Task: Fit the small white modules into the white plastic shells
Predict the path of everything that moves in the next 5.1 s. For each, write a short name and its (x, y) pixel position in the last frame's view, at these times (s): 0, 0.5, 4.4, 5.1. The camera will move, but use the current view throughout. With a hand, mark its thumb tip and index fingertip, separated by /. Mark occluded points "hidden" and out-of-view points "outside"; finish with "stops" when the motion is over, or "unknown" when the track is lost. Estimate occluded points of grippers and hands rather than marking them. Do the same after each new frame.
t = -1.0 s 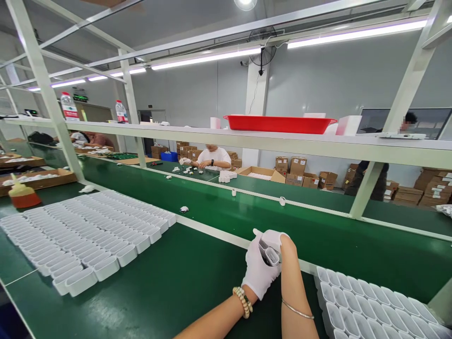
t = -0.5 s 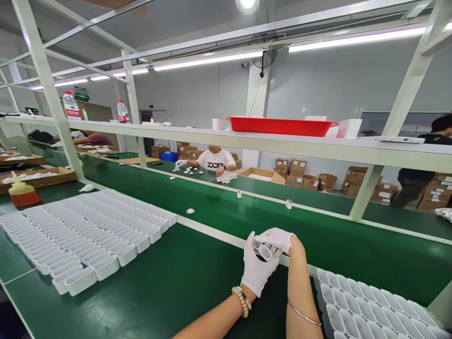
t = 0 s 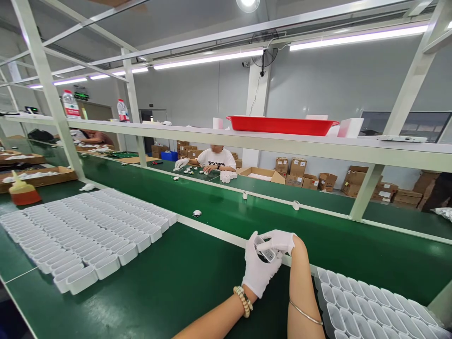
white plastic shells (small bunch): (266, 250) (267, 250) (236, 229) (241, 223)
small white and black module: (197, 213) (197, 213) (247, 235) (258, 226)
left hand: (278, 254)/(257, 233) (276, 260)/(257, 234) (241, 241)/(242, 237) unknown
right hand: (254, 251)/(254, 245) (255, 249)/(254, 245) (245, 233)/(249, 231) (259, 235)/(263, 242)

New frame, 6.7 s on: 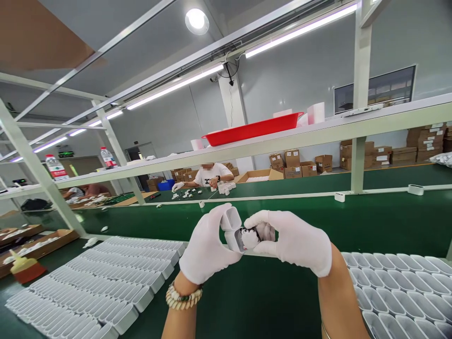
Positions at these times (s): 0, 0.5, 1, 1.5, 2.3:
left hand: (234, 242)/(231, 208) (237, 242)/(234, 209) (236, 242)/(232, 208) (235, 243)/(236, 212) (246, 249)/(240, 212)
right hand: (252, 250)/(245, 232) (255, 248)/(248, 237) (252, 250)/(245, 229) (256, 262)/(251, 228) (248, 269)/(242, 232)

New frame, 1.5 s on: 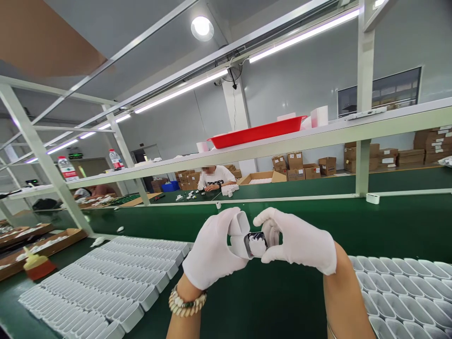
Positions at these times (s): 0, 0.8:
left hand: (240, 243)/(241, 213) (250, 250)/(245, 213)
right hand: (261, 262)/(255, 229) (254, 269)/(247, 233)

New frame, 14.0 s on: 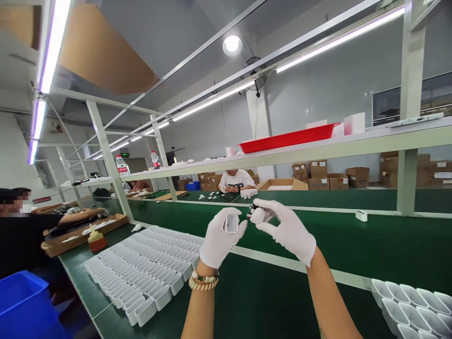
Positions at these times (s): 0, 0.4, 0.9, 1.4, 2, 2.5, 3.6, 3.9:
white plastic shells (small bunch): (232, 223) (235, 219) (236, 222) (240, 224) (239, 228) (236, 231) (239, 231) (243, 234)
small white and black module: (257, 216) (258, 219) (246, 212) (256, 214) (251, 228) (247, 233) stops
left hand: (243, 222)/(239, 215) (256, 223)/(248, 220) (244, 212)/(243, 214) (249, 212)/(247, 219) (249, 226)/(248, 217) (245, 225)/(244, 218) (248, 226)/(246, 217) (254, 230)/(251, 222)
right hand: (258, 224)/(253, 203) (260, 227)/(253, 208) (251, 228)/(250, 198) (252, 220)/(253, 200) (250, 242)/(247, 211) (249, 241)/(245, 239) (244, 249)/(239, 206) (242, 263)/(242, 201)

